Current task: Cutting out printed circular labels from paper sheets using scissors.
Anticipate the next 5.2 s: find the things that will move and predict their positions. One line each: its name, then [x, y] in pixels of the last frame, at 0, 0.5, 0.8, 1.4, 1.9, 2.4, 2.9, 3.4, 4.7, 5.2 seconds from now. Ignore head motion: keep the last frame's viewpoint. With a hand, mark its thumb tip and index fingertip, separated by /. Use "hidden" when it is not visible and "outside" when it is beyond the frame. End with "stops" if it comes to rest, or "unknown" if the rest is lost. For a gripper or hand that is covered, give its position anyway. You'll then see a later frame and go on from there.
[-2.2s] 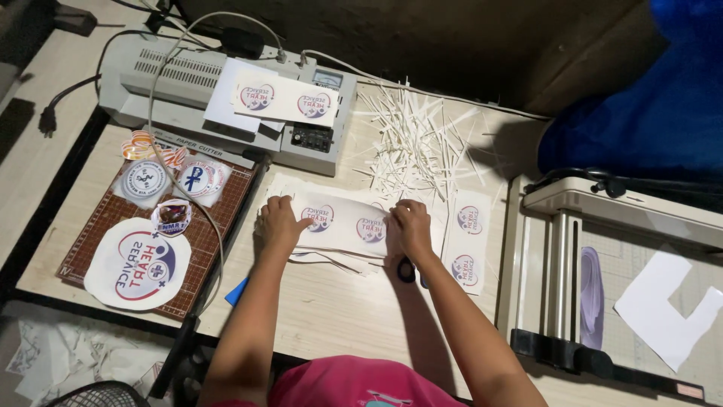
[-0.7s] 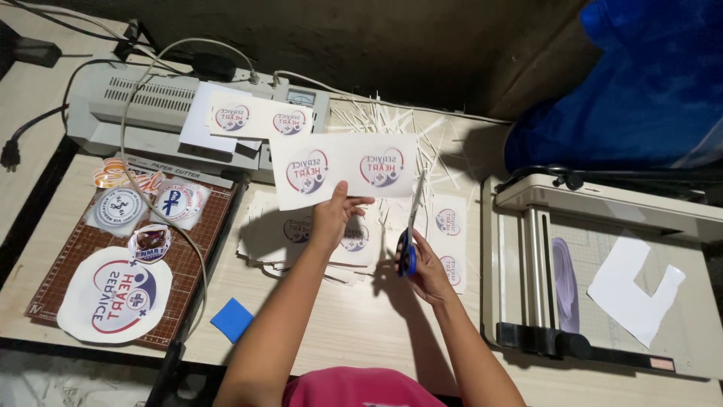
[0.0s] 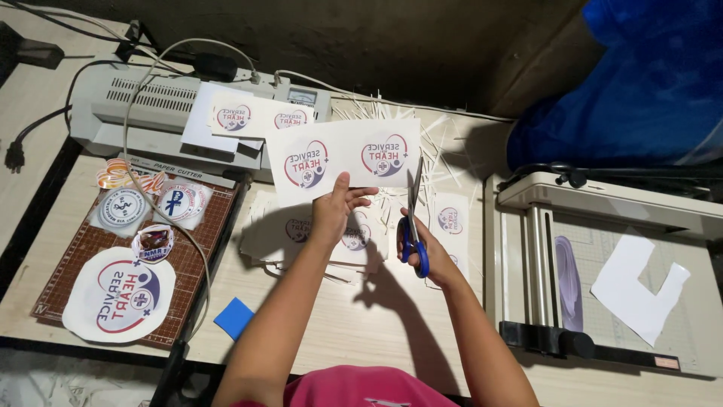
blue-handled scissors: [411, 224] [409, 220] [414, 214] [413, 217] [413, 218] [430, 167] [438, 159] [386, 240] [392, 238] [404, 232]
paper sheet with two heart logos: [343, 161] [345, 161] [351, 168] [352, 181] [355, 184] [379, 204] [385, 175] [363, 128] [377, 146] [384, 151]
left hand: [344, 173]/[361, 177] [345, 173]/[362, 176] [349, 178]/[365, 181] [349, 191]/[364, 196] [350, 195]/[363, 198] [365, 207]/[360, 219] [364, 193]/[363, 199] [343, 157]/[333, 172] [355, 172]/[347, 185] [367, 179]/[362, 190]
right hand: [415, 262]/[402, 209] [399, 249]/[399, 214] [410, 244]/[402, 208] [404, 241]/[400, 211] [402, 237]/[401, 222] [413, 193]/[409, 168] [414, 170]/[432, 151] [377, 269]/[374, 231] [377, 254]/[377, 234] [388, 241]/[389, 235]

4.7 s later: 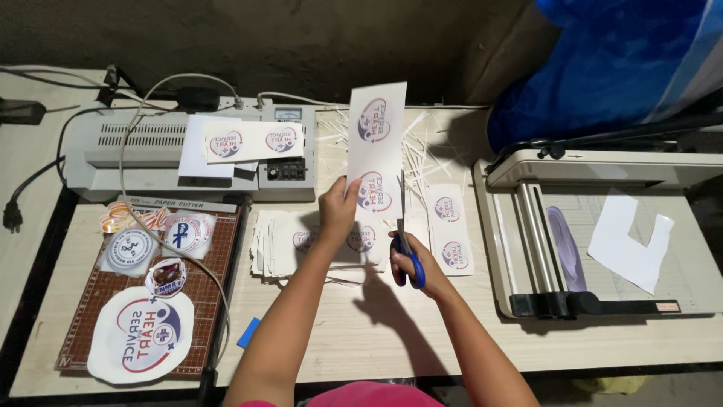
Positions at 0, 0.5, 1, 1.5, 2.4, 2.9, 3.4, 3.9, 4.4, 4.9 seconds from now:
blue-handled scissors: [402, 237] [413, 230] [415, 226] [420, 219] [428, 181] [435, 172] [426, 202] [413, 218] [410, 213] [411, 211]
paper sheet with two heart logos: [375, 153] [382, 156] [389, 165] [391, 179] [376, 230] [364, 200] [338, 172] [339, 167] [342, 166] [350, 179]
left hand: [358, 181]/[352, 194] [369, 185]/[366, 197] [374, 192]/[374, 191] [378, 203]/[379, 201] [352, 241]/[353, 241] [347, 226]/[357, 222] [362, 175]/[369, 173] [366, 168]/[376, 173] [366, 166]/[378, 173] [372, 184]/[381, 189]
right hand: [392, 255]/[388, 237] [400, 241]/[399, 235] [401, 229]/[396, 208] [399, 219]/[401, 199] [426, 185]/[411, 184] [413, 189]/[420, 170] [414, 229]/[412, 192] [415, 246]/[397, 206] [399, 237]/[397, 214] [403, 230]/[398, 212]

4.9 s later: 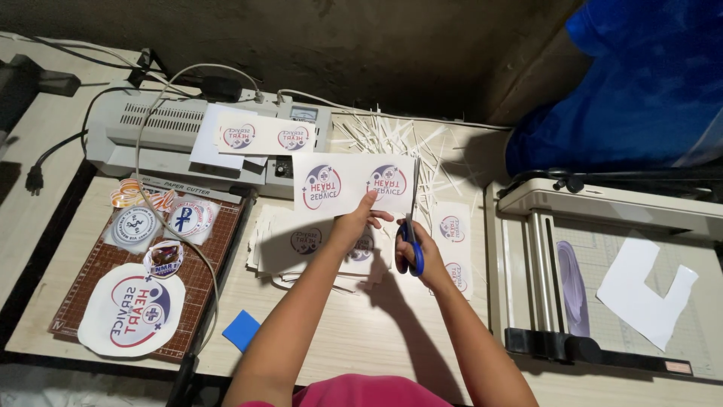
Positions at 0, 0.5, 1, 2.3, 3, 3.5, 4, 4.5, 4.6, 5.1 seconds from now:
blue-handled scissors: [410, 224] [422, 214] [443, 178] [399, 234] [404, 227] [408, 236] [420, 259] [433, 270] [434, 266] [430, 242]
paper sheet with two heart logos: [354, 184] [363, 197] [398, 181] [370, 134] [377, 146] [382, 168] [397, 202] [409, 221] [411, 220] [409, 209]
left hand: [374, 191]/[383, 198] [368, 212]/[368, 224] [379, 208]/[380, 210] [356, 165]/[350, 177] [363, 176]/[361, 188] [368, 194]/[365, 207] [379, 224]/[382, 224] [390, 241]/[394, 244] [393, 241]/[395, 243] [390, 230]/[395, 227]
right hand: [398, 242]/[398, 223] [429, 223]/[401, 217] [416, 192]/[433, 170] [397, 260]/[384, 228] [392, 244]/[388, 226] [394, 247]/[395, 245] [405, 267]/[400, 251] [413, 268]/[409, 250] [415, 260]/[410, 246] [414, 237]/[412, 220]

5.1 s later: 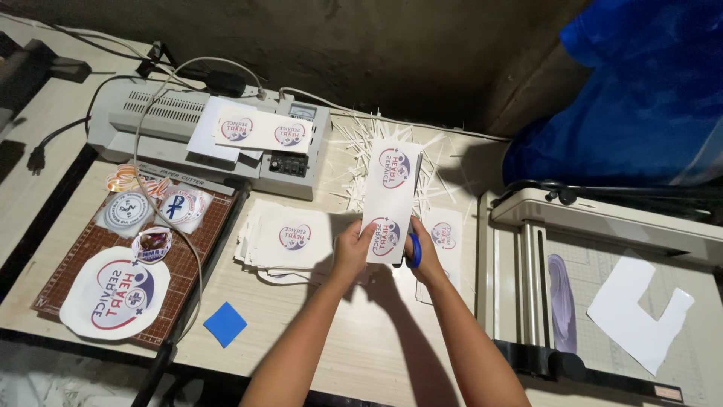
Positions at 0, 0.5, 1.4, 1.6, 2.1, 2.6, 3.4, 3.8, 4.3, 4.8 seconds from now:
blue-handled scissors: [413, 239] [411, 218] [437, 191] [455, 192] [464, 238] [461, 249] [423, 234] [418, 227] [460, 236] [433, 235]
paper sheet with two heart logos: [391, 201] [366, 153] [365, 196] [385, 205] [451, 223] [447, 219] [398, 193] stops
left hand: [374, 224]/[380, 222] [370, 217]/[376, 215] [361, 236]/[363, 234] [365, 242]/[365, 239] [436, 257]/[433, 258] [432, 269]/[424, 251] [324, 229]/[314, 210] [313, 228]/[300, 213] stops
right hand: [398, 233]/[398, 216] [396, 210]/[395, 199] [416, 204]/[428, 186] [433, 204]/[447, 185] [453, 245]/[475, 231] [446, 260]/[466, 247] [408, 242]/[429, 222] [409, 243]/[425, 223] [457, 250]/[470, 233] [435, 253]/[442, 234]

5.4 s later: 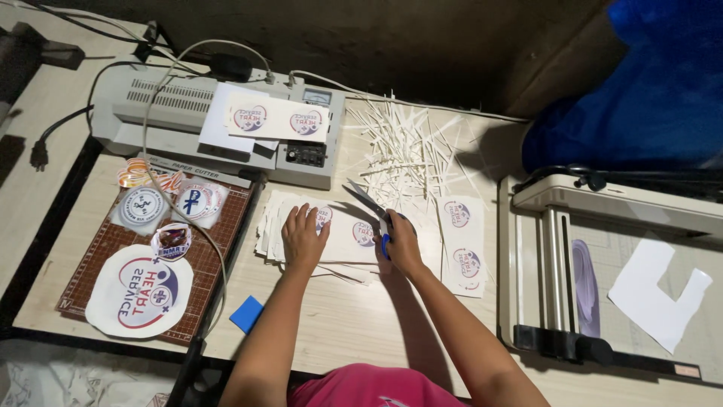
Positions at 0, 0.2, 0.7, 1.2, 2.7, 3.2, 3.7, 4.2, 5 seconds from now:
blue-handled scissors: [383, 217] [386, 215] [386, 215] [408, 212] [428, 228] [427, 226] [429, 225] [434, 222] [465, 180]
paper sheet with two heart logos: [340, 230] [340, 230] [340, 230] [350, 218] [367, 167] [367, 167] [375, 171] [385, 181] [412, 194]
left hand: [327, 224]/[314, 209] [327, 225]/[311, 207] [328, 224]/[308, 205] [324, 220]/[302, 204] [380, 177]/[392, 203] [382, 174]/[395, 211] [385, 181]/[394, 215] [396, 189]/[402, 203] [404, 213]/[404, 213]
right hand: [375, 236]/[389, 210] [375, 234]/[391, 206] [394, 235]/[392, 208] [401, 216]/[408, 198] [416, 258]/[417, 211] [417, 254]/[414, 214] [414, 245]/[415, 222] [416, 233]/[420, 220] [438, 187]/[455, 163]

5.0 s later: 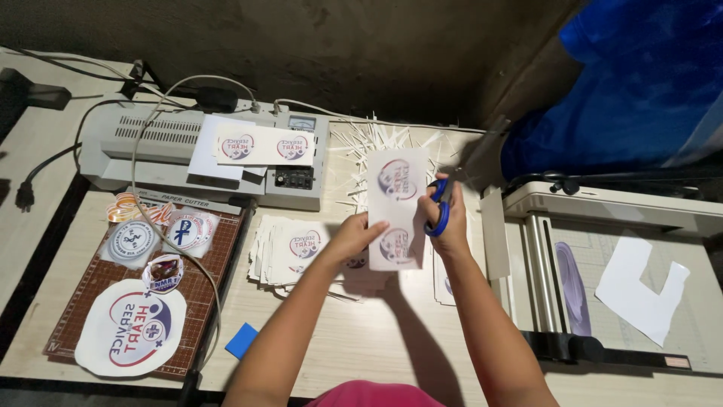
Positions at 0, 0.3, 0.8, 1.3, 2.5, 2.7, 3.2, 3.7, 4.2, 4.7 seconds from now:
blue-handled scissors: [444, 192] [422, 235] [408, 256] [405, 259] [425, 249] [426, 249] [425, 250] [428, 240] [426, 243] [431, 220]
paper sheet with two heart logos: [396, 209] [372, 159] [377, 154] [377, 156] [402, 195] [402, 199] [400, 202] [401, 210] [401, 224] [366, 253]
left hand: [389, 228]/[391, 228] [359, 178]/[357, 187] [364, 174]/[361, 180] [365, 177]/[364, 181] [386, 209]/[388, 214] [387, 212]/[388, 213] [386, 215]/[389, 217] [386, 224]/[390, 222] [387, 234]/[391, 231] [350, 255]/[355, 255]
right hand: [420, 200]/[433, 177] [413, 256]/[409, 232] [408, 286]/[393, 246] [391, 279]/[392, 254] [403, 251]/[405, 228] [405, 247]/[406, 227] [402, 248]/[405, 225] [407, 239]/[412, 214] [403, 242]/[414, 216] [435, 229]/[415, 219]

